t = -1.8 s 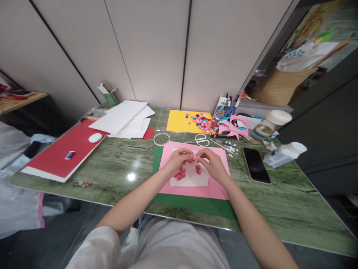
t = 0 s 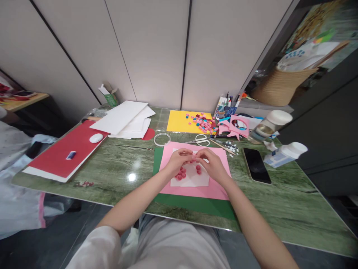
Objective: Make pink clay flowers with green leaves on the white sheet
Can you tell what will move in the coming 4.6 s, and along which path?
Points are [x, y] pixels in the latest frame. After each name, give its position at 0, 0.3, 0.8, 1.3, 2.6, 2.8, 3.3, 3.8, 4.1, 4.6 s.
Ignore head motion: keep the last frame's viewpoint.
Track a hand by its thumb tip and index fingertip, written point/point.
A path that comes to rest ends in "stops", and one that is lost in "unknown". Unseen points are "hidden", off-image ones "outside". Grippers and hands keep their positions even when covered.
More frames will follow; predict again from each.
small pink round piece: [194, 157] [194, 156] [194, 155] [192, 155] [201, 159] [201, 159] [199, 156] [198, 158] [197, 156] [195, 154]
left hand: [195, 156]/[192, 153] [195, 156]/[192, 153] [195, 156]/[191, 152] [194, 155]/[191, 152] [195, 169]/[201, 163] [196, 168]/[200, 164] [197, 162]/[197, 157] [197, 160]/[197, 157] [196, 157]/[194, 157] [196, 156]/[193, 157]
right hand: [198, 158]/[198, 159] [198, 158]/[198, 157] [198, 158]/[198, 159] [233, 146]/[233, 146] [201, 160]/[203, 162] [202, 160]/[202, 163] [204, 158]/[204, 160] [203, 159]/[202, 161] [202, 157]/[201, 158] [199, 157]/[198, 159]

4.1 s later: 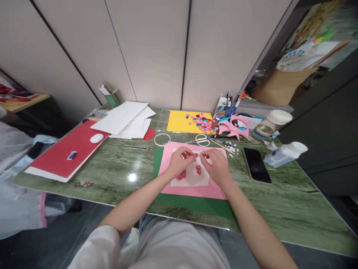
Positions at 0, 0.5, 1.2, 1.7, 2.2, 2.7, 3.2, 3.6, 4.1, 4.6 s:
small pink round piece: [196, 155] [195, 154] [204, 166] [204, 169] stops
left hand: [196, 157]/[194, 157] [195, 156]/[193, 157] [196, 161]/[196, 163] [196, 168]/[200, 170] [197, 169]/[201, 169] [198, 171]/[202, 170] [196, 172]/[204, 169] [196, 173]/[204, 169] [194, 169]/[204, 166] [167, 145]/[170, 141]
right hand: [202, 157]/[201, 158] [199, 157]/[198, 159] [208, 165]/[209, 167] [206, 168]/[207, 171] [206, 168]/[207, 171] [206, 168]/[207, 171] [207, 162]/[209, 166] [207, 160]/[208, 163] [208, 159]/[208, 162] [202, 170]/[207, 167]

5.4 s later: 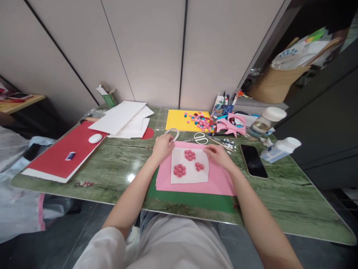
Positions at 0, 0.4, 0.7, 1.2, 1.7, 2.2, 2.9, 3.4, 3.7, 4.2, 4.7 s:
white tape roll: [171, 135] [190, 149] [187, 146] [185, 146] [184, 148] [185, 148] [163, 136] [157, 138] stops
left hand: [173, 143]/[174, 142] [197, 159]/[196, 159] [195, 156]/[192, 156] [194, 155]/[190, 155] [194, 156]/[190, 154] [194, 158]/[192, 155] [174, 141]/[171, 140] [187, 149]/[187, 147] [195, 157]/[195, 156] [194, 157]/[195, 158] [194, 158]/[193, 159]
right hand: [205, 151]/[206, 154] [200, 155]/[196, 146] [201, 152]/[199, 149] [199, 154]/[198, 153] [198, 154]/[196, 152] [199, 155]/[200, 157] [220, 142]/[218, 142] [205, 151]/[204, 151] [198, 156]/[197, 157] stops

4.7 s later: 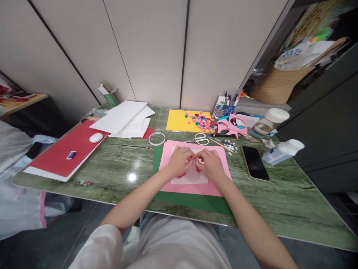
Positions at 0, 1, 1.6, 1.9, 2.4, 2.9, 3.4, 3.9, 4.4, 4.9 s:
left hand: [194, 159]/[193, 160] [193, 159]/[194, 158] [193, 163]/[195, 163] [192, 162]/[194, 161] [192, 155]/[193, 157] [187, 147]/[190, 149] [195, 154]/[191, 146] [191, 152]/[185, 142] stops
right hand: [197, 158]/[197, 159] [198, 158]/[197, 159] [201, 161]/[200, 163] [198, 159]/[199, 162] [197, 153]/[196, 157] [203, 150]/[202, 155] [201, 154]/[196, 153] [201, 156]/[192, 152] stops

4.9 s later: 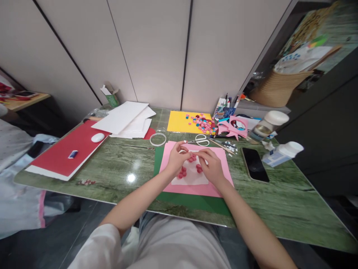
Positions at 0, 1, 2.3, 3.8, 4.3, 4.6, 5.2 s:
left hand: [191, 154]/[187, 143] [189, 150]/[185, 140] [188, 149]/[183, 140] [190, 152]/[187, 144] [187, 151]/[185, 143] [187, 150]/[184, 143] [184, 149]/[182, 142]
right hand: [201, 157]/[192, 153] [252, 159]/[255, 156] unknown

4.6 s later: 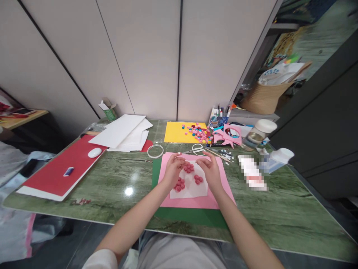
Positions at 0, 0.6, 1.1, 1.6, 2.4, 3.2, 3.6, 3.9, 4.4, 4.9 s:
left hand: [183, 161]/[180, 154] [181, 160]/[178, 153] [179, 159]/[177, 152] [179, 158]/[176, 151] [192, 165]/[188, 158] [193, 166]/[191, 159] [190, 163]/[187, 158] [191, 163]/[188, 159] stops
right hand: [200, 161]/[203, 153] [200, 133]/[203, 125] [198, 135]/[200, 124] unknown

